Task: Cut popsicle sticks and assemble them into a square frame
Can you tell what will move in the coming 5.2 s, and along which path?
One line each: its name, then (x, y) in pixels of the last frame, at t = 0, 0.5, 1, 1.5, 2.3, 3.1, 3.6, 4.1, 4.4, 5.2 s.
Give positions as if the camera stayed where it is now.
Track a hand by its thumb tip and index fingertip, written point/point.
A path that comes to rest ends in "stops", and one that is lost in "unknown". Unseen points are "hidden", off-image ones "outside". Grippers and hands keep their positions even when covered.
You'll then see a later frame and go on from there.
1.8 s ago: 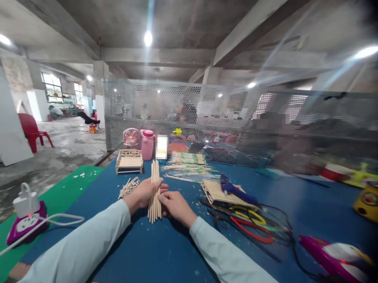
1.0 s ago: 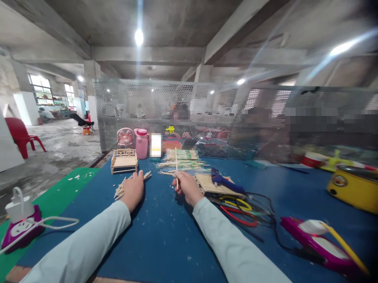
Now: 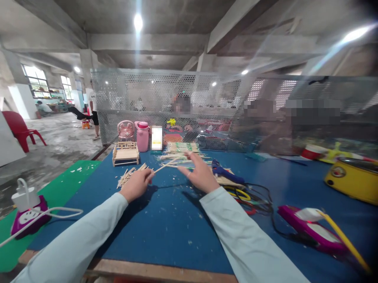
long wooden stick: (166, 164) (172, 169) (168, 168) (167, 166) (169, 170) (176, 184) (170, 186) (171, 179) (168, 175) (163, 170)
dark-handled cutting pliers: (229, 206) (229, 206) (229, 206) (199, 209) (196, 216) (196, 216) (196, 216) (195, 211) (197, 213) (186, 182)
left hand: (154, 175)/(154, 182) (166, 182)/(163, 188) (160, 179)/(161, 185) (159, 177)/(160, 184) (162, 181)/(160, 187) (163, 186)/(163, 192) (158, 184)/(160, 184) (154, 183)/(155, 189) (157, 181)/(155, 189) (161, 178)/(161, 180)
right hand: (181, 165)/(180, 162) (169, 168)/(168, 169) (214, 216)/(228, 222) (198, 218)/(202, 225) (218, 193)/(219, 197) (192, 185)/(190, 175) (181, 188)/(179, 190) (188, 215)/(196, 199) (199, 223)/(198, 201) (192, 195)/(175, 179)

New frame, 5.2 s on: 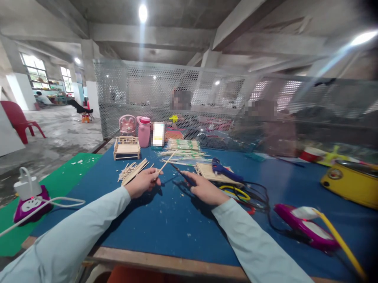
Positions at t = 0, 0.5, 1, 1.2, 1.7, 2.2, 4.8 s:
long wooden stick: (165, 165) (170, 168) (169, 164) (169, 164) (159, 167) (162, 178) hidden
dark-handled cutting pliers: (187, 178) (186, 180) (180, 178) (178, 175) (188, 168) (191, 197) (191, 196)
left hand: (163, 173)/(163, 175) (164, 178)/(164, 181) (161, 174)/(163, 180) (161, 172)/(162, 179) (158, 170)/(160, 175) (155, 179)/(160, 175) (126, 155)/(128, 156)
right hand: (193, 190)/(176, 175) (190, 189)/(175, 179) (185, 188)/(178, 172) (186, 186)/(179, 169) (186, 183)/(175, 171) (187, 204)/(189, 182) unknown

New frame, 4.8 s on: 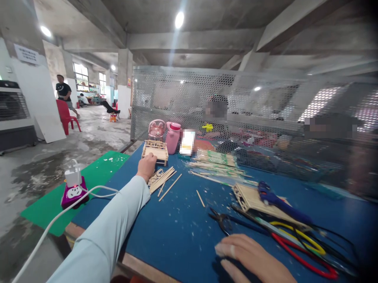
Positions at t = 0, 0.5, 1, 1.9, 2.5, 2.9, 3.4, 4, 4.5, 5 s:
long wooden stick: hidden hidden (146, 146) (193, 182) (219, 203) (217, 199) (221, 200) (213, 194) (214, 195) (219, 198)
long wooden stick: (171, 187) (171, 187) (171, 187) (193, 192) (233, 200) (233, 198) (237, 198) (239, 194) stops
dark-handled cutting pliers: (228, 224) (228, 224) (237, 233) (274, 261) stops
left hand: (153, 160)/(155, 162) (153, 160)/(154, 161) (154, 156)/(155, 155) (192, 196)/(191, 200) (217, 209)/(214, 204) (207, 209)/(206, 208) (211, 200)/(201, 207) (201, 191)/(192, 201) (204, 188)/(199, 199) (206, 202)/(198, 211)

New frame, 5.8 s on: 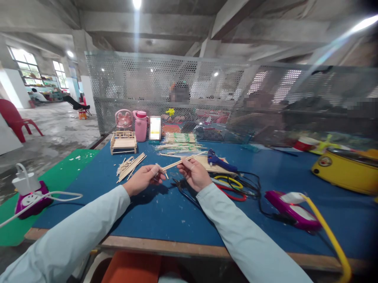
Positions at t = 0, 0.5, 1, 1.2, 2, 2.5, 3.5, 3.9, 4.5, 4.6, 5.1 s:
long wooden stick: (173, 165) (175, 166) (172, 168) (167, 174) (163, 181) (172, 167) (156, 174) (156, 173) (152, 171) (152, 172) (155, 177)
long wooden stick: (184, 160) (185, 159) (179, 160) (177, 160) (172, 170) (179, 162) (161, 164) (162, 161) (154, 160) (154, 160) (160, 166)
dark-handled cutting pliers: (186, 191) (186, 191) (186, 191) (186, 191) (186, 191) (187, 181) (189, 166) (172, 146) (193, 158) (194, 158) (181, 168)
left hand: (162, 167)/(164, 176) (164, 171)/(162, 176) (172, 181)/(173, 173) (171, 181)/(171, 170) (170, 184)/(171, 178) (173, 172)/(175, 168) (169, 164)/(166, 165) (171, 166)/(170, 169) (163, 155)/(161, 158) (162, 157)/(161, 159) (169, 166)/(166, 168)
right hand: (179, 157)/(183, 162) (178, 159)/(181, 162) (166, 170)/(167, 170) (166, 171)/(166, 169) (171, 165)/(172, 167) (170, 164)/(170, 167) (196, 172)/(196, 178) (176, 164)/(177, 158) (191, 162)/(182, 151) (190, 166)/(182, 154) (186, 178)/(175, 168)

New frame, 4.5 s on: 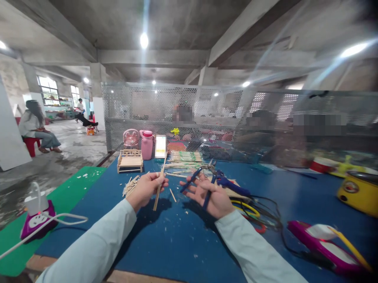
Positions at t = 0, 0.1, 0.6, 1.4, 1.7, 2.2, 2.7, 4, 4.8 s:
long wooden stick: (158, 193) (158, 194) (162, 200) (160, 200) (159, 200) (162, 200) (152, 195) (154, 197) (176, 196)
long wooden stick: (161, 181) (161, 181) (167, 187) (167, 189) (164, 192) (163, 200) (154, 195) (155, 197) (176, 195)
dark-handled cutting pliers: (201, 182) (202, 181) (189, 190) (185, 193) (181, 189) (186, 185) (186, 204) (230, 229) hidden
left hand: (170, 176)/(168, 179) (169, 178)/(167, 180) (177, 188)/(173, 190) (174, 192)/(171, 197) (176, 192)/(172, 197) (176, 188)/(172, 192) (162, 182)/(160, 185) (164, 187)/(163, 192) (170, 191)/(171, 178)
right hand: (199, 185)/(189, 172) (198, 189)/(189, 175) (194, 202)/(182, 189) (189, 202)/(179, 192) (188, 195)/(184, 187) (191, 194)/(187, 187) (199, 208)/(192, 205) (230, 239)/(229, 227) (180, 193)/(177, 197)

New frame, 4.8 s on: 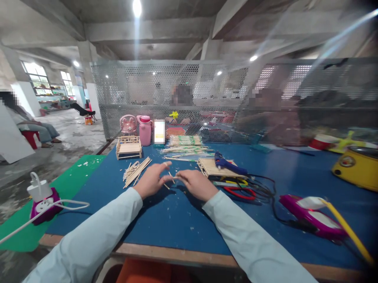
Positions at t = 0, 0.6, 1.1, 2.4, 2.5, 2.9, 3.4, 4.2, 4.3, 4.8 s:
long wooden stick: (175, 178) (180, 162) (176, 165) (170, 185) (170, 186) (171, 187) (172, 187) (169, 184) stops
long wooden stick: (175, 178) (180, 161) (176, 164) (170, 183) (170, 184) (171, 185) (172, 185) (169, 182) stops
short wooden stick piece: (167, 186) (167, 186) (165, 178) (161, 177) stops
left hand: (169, 174)/(170, 162) (172, 181)/(171, 182) (161, 176)/(161, 177) (159, 181)/(151, 186) (159, 182)/(150, 186) (153, 180)/(150, 184) (157, 186)/(154, 187) (149, 182)/(151, 184) (153, 184)/(153, 186) (155, 183)/(152, 185)
right hand: (179, 176)/(176, 179) (190, 166)/(187, 168) (188, 170)/(184, 172) (183, 185)/(185, 187) (183, 185)/(184, 187) (190, 180)/(187, 179) (188, 189)/(190, 191) (187, 185)/(186, 184) stops

